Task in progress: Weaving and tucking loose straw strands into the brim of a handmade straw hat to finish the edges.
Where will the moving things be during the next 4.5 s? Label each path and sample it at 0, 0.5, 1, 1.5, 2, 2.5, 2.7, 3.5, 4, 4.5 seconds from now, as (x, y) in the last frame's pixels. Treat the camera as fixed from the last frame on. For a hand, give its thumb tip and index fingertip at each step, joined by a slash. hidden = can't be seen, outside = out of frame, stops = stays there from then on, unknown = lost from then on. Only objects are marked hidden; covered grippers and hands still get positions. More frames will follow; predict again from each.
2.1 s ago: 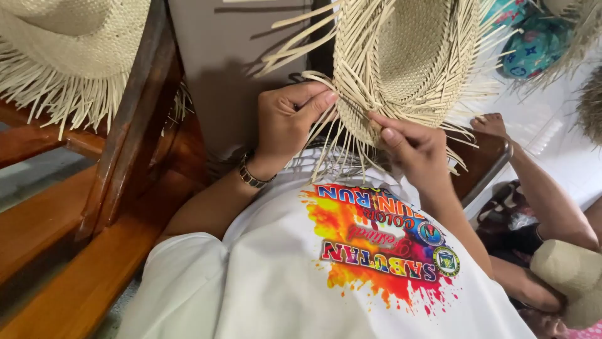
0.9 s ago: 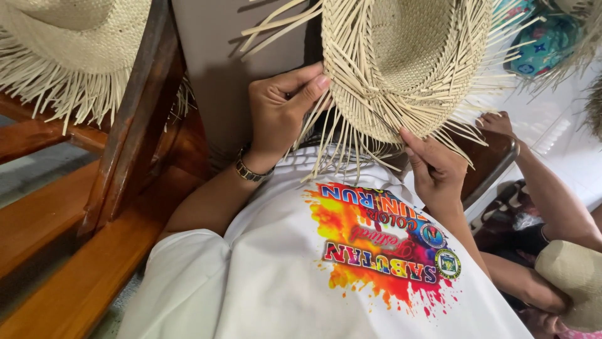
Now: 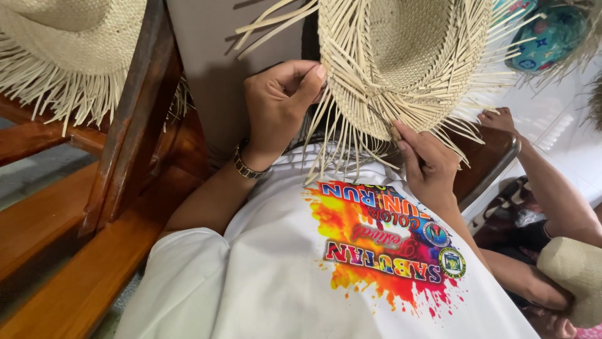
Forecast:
metal weaving tool with wooden handle: (391, 125) (386, 123) (386, 125) (386, 127) (388, 134) (396, 109) (405, 102) (401, 111) (372, 106) (354, 98)
left hand: (321, 67)/(324, 83) (321, 69)/(325, 57) (323, 70)/(327, 59) (319, 65)/(326, 70) (325, 72)/(325, 69) (327, 78)/(326, 73) (326, 81)/(324, 74) (322, 84)/(320, 77) stops
right hand: (400, 141)/(398, 125) (399, 142)/(395, 125) (397, 143)/(394, 126) (395, 144)/(392, 128) (395, 145)/(393, 132) (383, 139)/(383, 114) (388, 131)/(397, 116) (405, 125)/(402, 98) (388, 121)/(369, 108) (381, 121)/(360, 103)

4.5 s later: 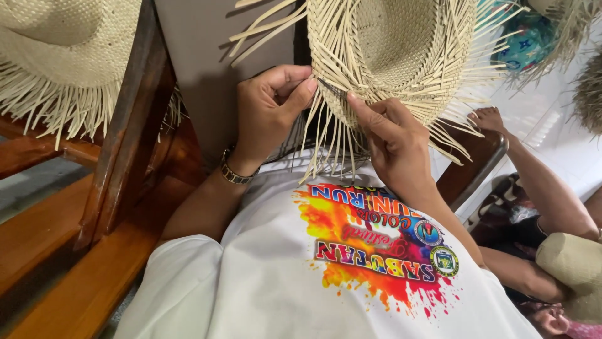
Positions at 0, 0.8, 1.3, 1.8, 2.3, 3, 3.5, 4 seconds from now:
metal weaving tool with wooden handle: (344, 95) (340, 95) (337, 93) (336, 96) (337, 98) (337, 94) (405, 69) (349, 38)
left hand: (309, 82)/(310, 75) (311, 82)/(314, 77) (312, 83)/(313, 80) (311, 82)/(312, 79) (314, 83)/(315, 79) (314, 80)/(315, 79) (324, 85)/(321, 84) (324, 88)/(322, 85)
right hand: (372, 117)/(350, 99) (364, 120)/(348, 99) (350, 119)/(345, 97) (347, 121)/(344, 100) (347, 121)/(346, 100) (354, 116)/(347, 97) (384, 80)/(384, 92) (345, 45)/(349, 32)

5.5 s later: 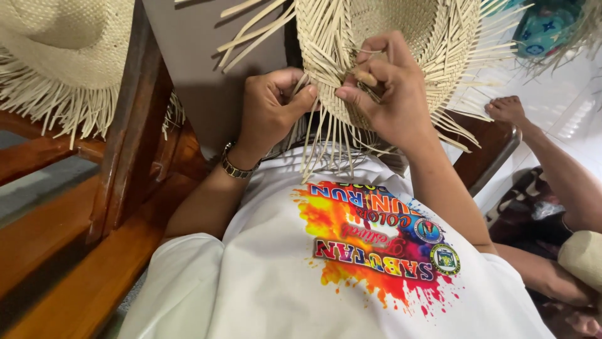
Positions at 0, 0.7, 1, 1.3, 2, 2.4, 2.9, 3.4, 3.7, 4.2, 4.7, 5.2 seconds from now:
metal weaving tool with wooden handle: (357, 73) (367, 95) (359, 96) (359, 96) (357, 95) (357, 94) (353, 95) (349, 94) (347, 96) (348, 94) (345, 90) (344, 86)
left hand: (318, 88)/(314, 103) (331, 99)/(320, 116) (334, 97)/(319, 114) (330, 97)/(322, 116) (326, 95)/(320, 116) (326, 94)/(321, 117) (325, 95)/(318, 116) (322, 93)/(314, 116) (323, 93)/(314, 110) (321, 85)/(302, 115) (317, 88)/(291, 112) (315, 93)/(305, 114)
right hand: (335, 91)/(350, 86) (411, 113)/(375, 100) (407, 114)/(370, 100) (410, 111)/(367, 101) (402, 106)/(367, 97) (399, 102)/(364, 96) (367, 104)/(363, 96) (368, 104)/(357, 99) (361, 110)/(359, 98) (394, 113)/(354, 94) (362, 100)/(354, 93) (388, 85)/(356, 86)

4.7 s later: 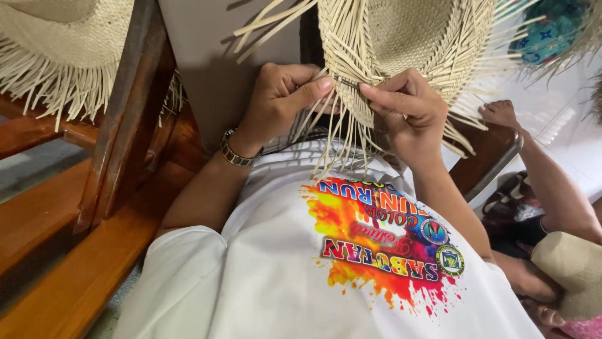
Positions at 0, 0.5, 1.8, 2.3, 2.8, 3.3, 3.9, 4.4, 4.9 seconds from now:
metal weaving tool with wooden handle: (357, 86) (357, 82) (356, 75) (347, 79) (349, 78) (347, 77) (350, 85) (357, 99) (359, 101)
left hand: (332, 82)/(301, 106) (329, 87)/(315, 108) (321, 94)/(337, 97) (312, 136)/(326, 139) (327, 77)/(326, 72) (320, 66)/(322, 66) (340, 85)/(342, 89) (321, 80)/(328, 84) (332, 86)/(337, 92)
right hand: (373, 97)/(368, 90) (402, 84)/(371, 82) (369, 87)/(369, 71) (360, 89)/(361, 79) (363, 93)/(367, 79) (360, 90)/(362, 79) (369, 93)/(352, 87) (369, 112)/(360, 98) (379, 121)/(368, 105)

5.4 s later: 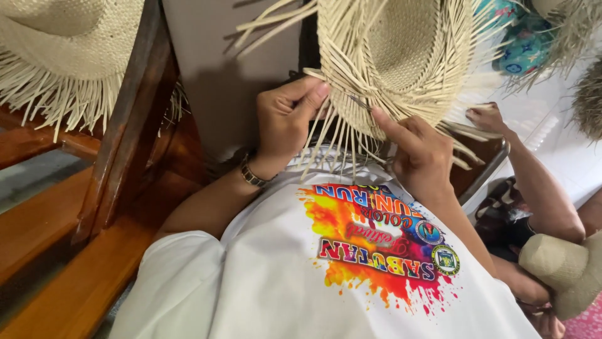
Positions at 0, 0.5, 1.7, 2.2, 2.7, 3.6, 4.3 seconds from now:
metal weaving tool with wooden handle: (369, 108) (387, 117) (388, 115) (396, 110) (400, 107) (371, 76) (371, 76)
right hand: (404, 128)/(377, 116) (409, 134)/(394, 122) (388, 138)/(393, 105) (393, 134)/(388, 99) (395, 127)/(396, 105) (345, 84)/(360, 91) (345, 84)/(360, 90)

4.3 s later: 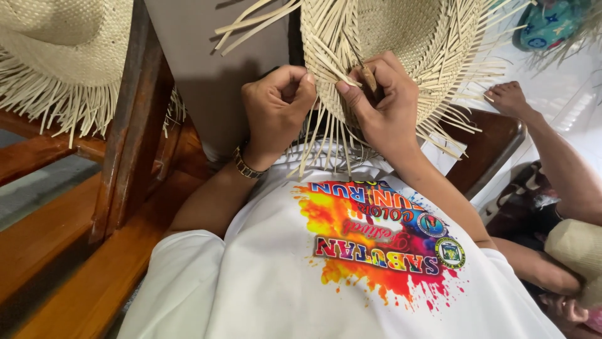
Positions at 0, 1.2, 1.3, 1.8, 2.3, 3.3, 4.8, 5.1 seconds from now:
metal weaving tool with wooden handle: (365, 71) (360, 102) (360, 101) (355, 99) (347, 95) (348, 93) (340, 88) (336, 91)
left hand: (310, 76)/(313, 95) (329, 98)/(292, 115) (329, 96)/(293, 117) (324, 95)/(309, 121) (322, 93)/(310, 116) (323, 92)/(308, 116) (313, 91)/(317, 95) (305, 116)/(311, 115)
right hand: (338, 81)/(354, 87) (396, 113)/(370, 106) (399, 112)/(369, 106) (392, 111)/(365, 102) (364, 104)/(355, 97) (374, 103)/(355, 98) (354, 102)/(351, 85) (350, 103)/(347, 90)

